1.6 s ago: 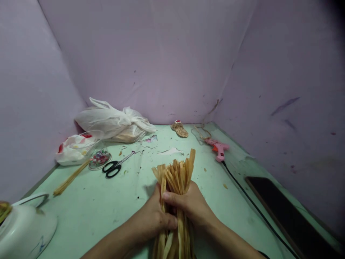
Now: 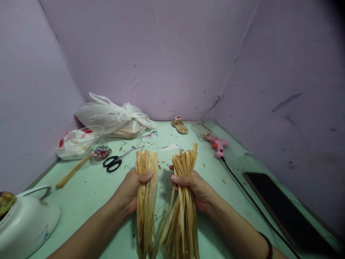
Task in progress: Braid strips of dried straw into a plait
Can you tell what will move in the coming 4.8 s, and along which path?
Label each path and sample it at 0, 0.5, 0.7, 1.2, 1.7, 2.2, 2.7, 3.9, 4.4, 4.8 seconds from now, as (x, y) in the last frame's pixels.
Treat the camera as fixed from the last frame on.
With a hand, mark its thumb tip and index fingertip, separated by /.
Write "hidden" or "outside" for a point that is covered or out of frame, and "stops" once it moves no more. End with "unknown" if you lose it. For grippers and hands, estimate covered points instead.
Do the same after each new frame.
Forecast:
small bundle of dried straw strips: (146, 201) (152, 205) (152, 205) (152, 207) (154, 209) (146, 206) (141, 205) (151, 204) (149, 206) (148, 207)
large bundle of dried straw strips: (183, 204) (184, 206) (185, 206) (185, 207) (181, 208) (200, 204) (245, 198) (179, 203) (179, 204) (178, 206)
left hand: (158, 176)/(159, 166) (164, 183)/(166, 176) (165, 183)/(166, 174) (166, 184)/(165, 174) (170, 191)/(170, 178) (159, 180)/(156, 179) (157, 179)/(156, 174) (168, 186)/(159, 188) (169, 188)/(161, 188) (171, 189)/(161, 191)
right hand: (172, 178)/(172, 170) (168, 184)/(170, 180) (170, 186)/(166, 175) (169, 185)/(164, 176) (165, 191)/(162, 177) (186, 177)/(185, 175) (223, 170)/(215, 163) (168, 188)/(160, 177) (165, 188)/(158, 186) (163, 192)/(157, 189)

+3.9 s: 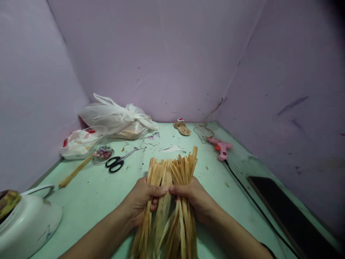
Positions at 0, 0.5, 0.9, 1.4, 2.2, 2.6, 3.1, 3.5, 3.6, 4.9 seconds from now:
small bundle of dried straw strips: (153, 206) (152, 208) (151, 210) (151, 213) (134, 195) (142, 202) (152, 206) (157, 208) (159, 210) (157, 205)
large bundle of dried straw strips: (182, 206) (182, 207) (182, 209) (181, 212) (214, 203) (198, 204) (186, 206) stops
left hand: (171, 188)/(162, 191) (172, 191)/(164, 191) (174, 192)/(163, 194) (172, 191)/(166, 192) (145, 166)/(142, 165) (158, 177)/(156, 178) (169, 182)/(169, 185) (168, 181)/(173, 179) (171, 183)/(174, 183) (171, 192)/(171, 179)
right hand: (171, 191)/(163, 179) (168, 190)/(160, 188) (165, 194)/(160, 191) (169, 192)/(159, 185) (204, 172)/(202, 174) (186, 174)/(179, 167) (180, 174)/(178, 176) (171, 184)/(170, 178) (169, 187)/(169, 181) (169, 191)/(167, 177)

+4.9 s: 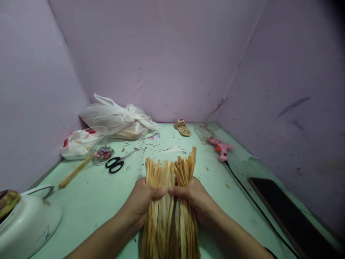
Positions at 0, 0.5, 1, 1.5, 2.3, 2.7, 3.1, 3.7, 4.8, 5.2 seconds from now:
small bundle of dried straw strips: (157, 206) (157, 204) (158, 206) (143, 197) (148, 204) (148, 214) (146, 217) (144, 223) (117, 195) (112, 185)
large bundle of dried straw strips: (184, 207) (182, 203) (181, 204) (210, 198) (185, 205) (181, 215) (181, 217) (188, 192) (190, 200) (190, 204)
left hand: (171, 193)/(171, 180) (172, 194)/(173, 181) (174, 196)/(174, 184) (159, 178)/(154, 177) (169, 194)/(168, 188) (172, 197)/(171, 188) (170, 193)/(171, 185) (172, 201)/(171, 192) (138, 195)/(135, 190) (124, 195)/(116, 192)
right hand: (169, 192)/(167, 178) (167, 193)/(164, 176) (167, 197)/(162, 181) (196, 182)/(191, 176) (170, 193)/(167, 185) (165, 196)/(163, 183) (166, 193)/(166, 188) (183, 170)/(188, 169) (184, 172)/(187, 175) (182, 174)/(185, 176)

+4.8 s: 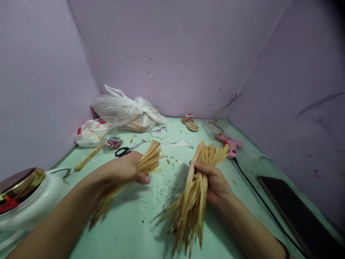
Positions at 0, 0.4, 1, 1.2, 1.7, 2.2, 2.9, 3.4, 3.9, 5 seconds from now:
small bundle of dried straw strips: (128, 180) (124, 170) (157, 197) (158, 198) (140, 185) (147, 194) (155, 192) (155, 191) (158, 192) (158, 187)
large bundle of dried straw strips: (197, 191) (197, 194) (186, 202) (184, 203) (202, 199) (197, 203) (188, 198) (190, 197) (187, 199) (188, 188)
left hand: (147, 181)/(145, 177) (135, 180)/(128, 177) (180, 185)/(176, 179) (180, 187)/(177, 180) (162, 165)/(154, 164) (171, 176)/(163, 171) (174, 178)/(171, 179) (173, 176)/(173, 173) (176, 174)/(174, 176) (179, 174)/(175, 177)
right hand: (192, 164)/(195, 167) (190, 166)/(193, 168) (172, 184)/(173, 176) (174, 184)/(173, 174) (194, 173)/(191, 169) (187, 176)/(185, 171) (180, 176)/(177, 176) (180, 178)/(173, 170) (177, 172)/(172, 181) (182, 170)/(178, 173)

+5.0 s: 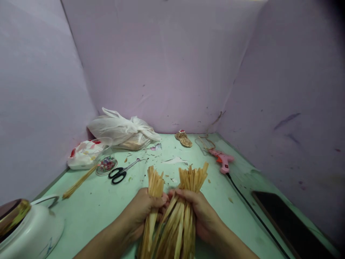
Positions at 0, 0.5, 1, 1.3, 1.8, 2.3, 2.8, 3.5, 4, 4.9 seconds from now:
small bundle of dried straw strips: (152, 212) (159, 209) (159, 210) (155, 211) (155, 214) (139, 199) (154, 221) (154, 216) (153, 218) (133, 203)
large bundle of dried straw strips: (182, 212) (184, 209) (186, 208) (183, 212) (183, 214) (217, 214) (182, 222) (182, 216) (180, 217) (224, 218)
left hand: (173, 196)/(170, 200) (178, 210)/(175, 205) (173, 205)/(177, 194) (172, 200)/(174, 188) (171, 201)/(173, 189) (150, 178)/(149, 172) (174, 206)/(178, 195) (171, 205)/(175, 190) (172, 203)/(174, 196) (148, 175)/(144, 178)
right hand: (176, 192)/(173, 195) (171, 199)/(167, 207) (175, 198)/(173, 190) (170, 206)/(163, 192) (172, 202)/(166, 190) (207, 196)/(200, 189) (171, 203)/(168, 196) (172, 204)/(165, 189) (170, 208)/(162, 193) (211, 188)/(201, 179)

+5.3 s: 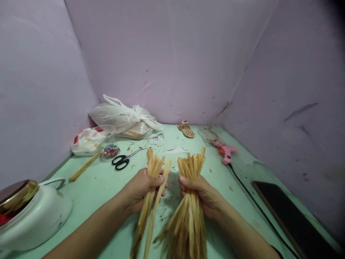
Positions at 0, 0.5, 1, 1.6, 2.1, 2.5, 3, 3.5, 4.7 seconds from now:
small bundle of dried straw strips: (149, 199) (156, 204) (165, 208) (165, 214) (164, 210) (164, 207) (162, 207) (161, 208) (159, 202)
left hand: (170, 178)/(168, 176) (168, 176)/(170, 179) (174, 180)/(178, 181) (185, 196)/(180, 201) (178, 194)/(182, 183) (175, 187)/(178, 178) (175, 185)/(177, 177) (176, 183)/(173, 184) (176, 187)/(171, 188)
right hand: (182, 179)/(182, 176) (181, 181)/(178, 178) (174, 185)/(175, 180) (177, 181)/(177, 188) (183, 175)/(189, 178) (178, 180)/(178, 180) (174, 189)/(172, 182) (176, 190)/(168, 180) (174, 190)/(168, 179)

